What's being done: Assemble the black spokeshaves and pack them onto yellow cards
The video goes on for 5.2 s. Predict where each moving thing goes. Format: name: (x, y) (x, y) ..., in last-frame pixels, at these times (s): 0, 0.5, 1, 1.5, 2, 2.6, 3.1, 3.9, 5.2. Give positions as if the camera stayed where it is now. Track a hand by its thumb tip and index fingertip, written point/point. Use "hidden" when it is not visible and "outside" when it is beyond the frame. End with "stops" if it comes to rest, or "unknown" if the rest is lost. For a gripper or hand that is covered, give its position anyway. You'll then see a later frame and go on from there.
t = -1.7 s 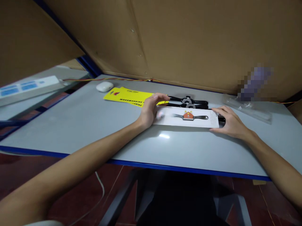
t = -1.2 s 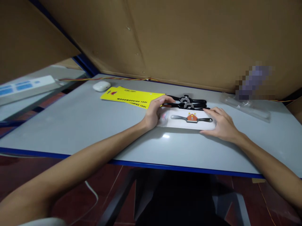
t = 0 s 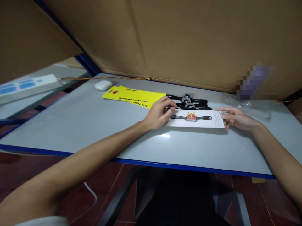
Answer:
spokeshave pack with yellow card: (191, 119) (190, 120) (190, 118) (189, 117) (189, 115) (189, 114) (184, 111) (187, 116) (187, 88)
left hand: (175, 108)/(176, 110) (175, 110)/(176, 111) (174, 111)/(174, 112) (172, 112)/(174, 113) (174, 109)/(177, 107) (173, 106)/(163, 108) (167, 103)/(158, 104) (162, 98)/(162, 104) (166, 87)/(166, 89)
right hand: (220, 118)/(212, 113) (222, 122)/(212, 114) (218, 122)/(211, 115) (217, 123)/(210, 113) (215, 117)/(217, 114) (218, 118)/(220, 117) (221, 114)/(223, 115) (209, 120)/(215, 117) (209, 102)/(205, 93)

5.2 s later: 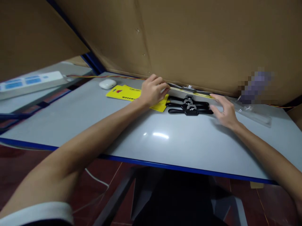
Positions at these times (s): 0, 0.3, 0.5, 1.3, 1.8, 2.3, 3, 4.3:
black spokeshave: (191, 110) (191, 110) (191, 110) (191, 111) (194, 116) (194, 119) (197, 118) (201, 122)
clear plastic blister: hidden hidden hidden (238, 107) (204, 113) (192, 117) (195, 116) (199, 127)
left hand: (168, 89)/(168, 91) (178, 90)/(175, 91) (175, 91)/(169, 97) (174, 110)/(174, 108) (178, 120)/(178, 119) (180, 126)/(175, 124) (178, 120)/(177, 123) (163, 98)/(159, 95)
right hand: (210, 105)/(206, 96) (212, 98)/(210, 96) (234, 98)/(235, 102) (241, 110)/(242, 103) (212, 119)/(213, 111) (205, 128)/(201, 116) (212, 120)/(205, 112) (212, 126)/(209, 124)

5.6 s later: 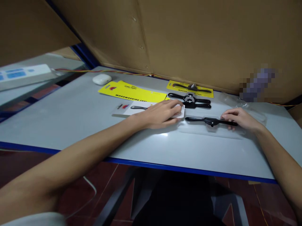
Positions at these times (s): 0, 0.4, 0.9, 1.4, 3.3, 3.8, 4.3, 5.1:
black spokeshave: (211, 122) (213, 120) (213, 120) (215, 120) (203, 127) hidden hidden (194, 62)
yellow backing card: (149, 110) (145, 112) (143, 114) (144, 117) (159, 124) (191, 128) (197, 130) (191, 67)
clear plastic blister: (211, 126) (213, 125) (214, 124) (216, 125) (209, 132) hidden hidden (194, 60)
left hand: (179, 119)/(177, 116) (179, 118)/(176, 119) (179, 113)/(177, 113) (182, 112)/(179, 113) (188, 122)/(195, 116) (222, 145)/(233, 124) (216, 149)/(228, 139) (151, 84)/(152, 86)
right hand: (219, 118)/(221, 121) (218, 116)/(221, 119) (218, 115)/(221, 119) (218, 116)/(221, 119) (207, 122)/(208, 126) (206, 121)/(204, 127) (207, 127)/(202, 128) (206, 79)/(201, 82)

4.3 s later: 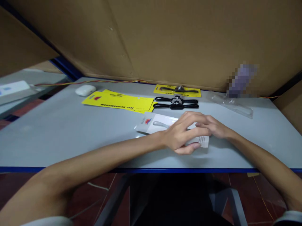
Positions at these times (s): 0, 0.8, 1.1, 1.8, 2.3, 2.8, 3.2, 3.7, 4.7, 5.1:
black spokeshave: hidden (161, 66) (175, 80) (179, 94) stops
black spokeshave: (176, 105) (176, 105) (176, 105) (178, 107) (185, 122) (187, 118) (178, 109) (197, 116) (197, 122) (197, 121)
yellow backing card: (172, 130) (156, 68) (171, 82) (176, 94) stops
yellow backing card: (118, 102) (118, 102) (118, 102) (118, 102) (118, 102) (118, 102) (118, 102) (119, 102) (126, 111) (140, 119)
clear plastic blister: hidden (157, 64) (173, 81) (177, 94) stops
clear plastic blister: hidden hidden hidden (223, 98) (190, 119) (186, 116) (180, 111) (195, 120) (196, 127) (197, 126)
left hand: (198, 146)/(210, 135) (136, 90)/(137, 91) (147, 99)/(149, 99) (160, 111)/(166, 109) (170, 124)/(173, 120) (163, 118)/(167, 119) (159, 106)/(145, 105) (138, 92)/(140, 99) (158, 113)/(156, 113) (168, 126)/(169, 114)
right hand: (193, 126)/(190, 127) (189, 79)/(185, 82) (197, 92)/(191, 89) (224, 97)/(228, 96) (189, 123)/(188, 107) (202, 120)/(193, 104) (192, 123)/(184, 109) (200, 122)/(196, 121) (200, 115)/(197, 117) (199, 113)/(196, 117)

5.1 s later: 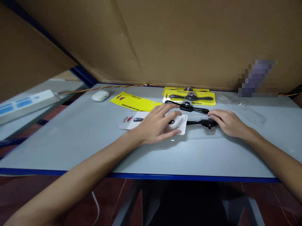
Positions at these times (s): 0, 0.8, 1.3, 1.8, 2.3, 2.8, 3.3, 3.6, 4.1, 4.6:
black spokeshave: (208, 123) (212, 119) (210, 123) (201, 126) (198, 125) (196, 125) (191, 126) (189, 129) hidden hidden
yellow backing card: (152, 123) (145, 123) (148, 126) (151, 126) (155, 122) (157, 125) (153, 125) (155, 124) (168, 132) (166, 136)
clear plastic blister: (208, 129) (209, 124) (210, 128) (203, 131) (203, 131) (203, 131) (198, 132) (195, 134) hidden hidden
left hand: (179, 130)/(180, 117) (177, 124)/(174, 111) (182, 129)/(179, 115) (187, 130)/(186, 116) (169, 122)/(171, 114) (174, 123)/(175, 113) (182, 129)/(174, 121) (185, 131)/(169, 123) (198, 140)/(184, 130) (191, 148)/(193, 131)
right hand: (211, 116)/(207, 120) (216, 112)/(211, 115) (214, 115)/(210, 116) (205, 119)/(201, 119) (216, 116)/(217, 118) (214, 128)/(210, 124) (206, 132)/(203, 127) (199, 136)/(195, 130) (186, 148)/(186, 139) (196, 135)/(192, 136)

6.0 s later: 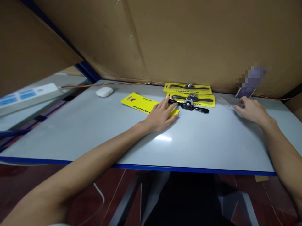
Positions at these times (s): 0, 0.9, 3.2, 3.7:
black spokeshave: (188, 106) (194, 119) (195, 126) (200, 120)
clear plastic blister: (234, 105) (215, 114) (194, 123) (199, 118)
left hand: (178, 115)/(176, 105) (177, 118)/(181, 116) (203, 170)/(201, 159) (179, 118)/(182, 115)
right hand: (233, 107)/(237, 104) (217, 110)/(221, 110) (212, 127)/(196, 120) (216, 126)/(201, 116)

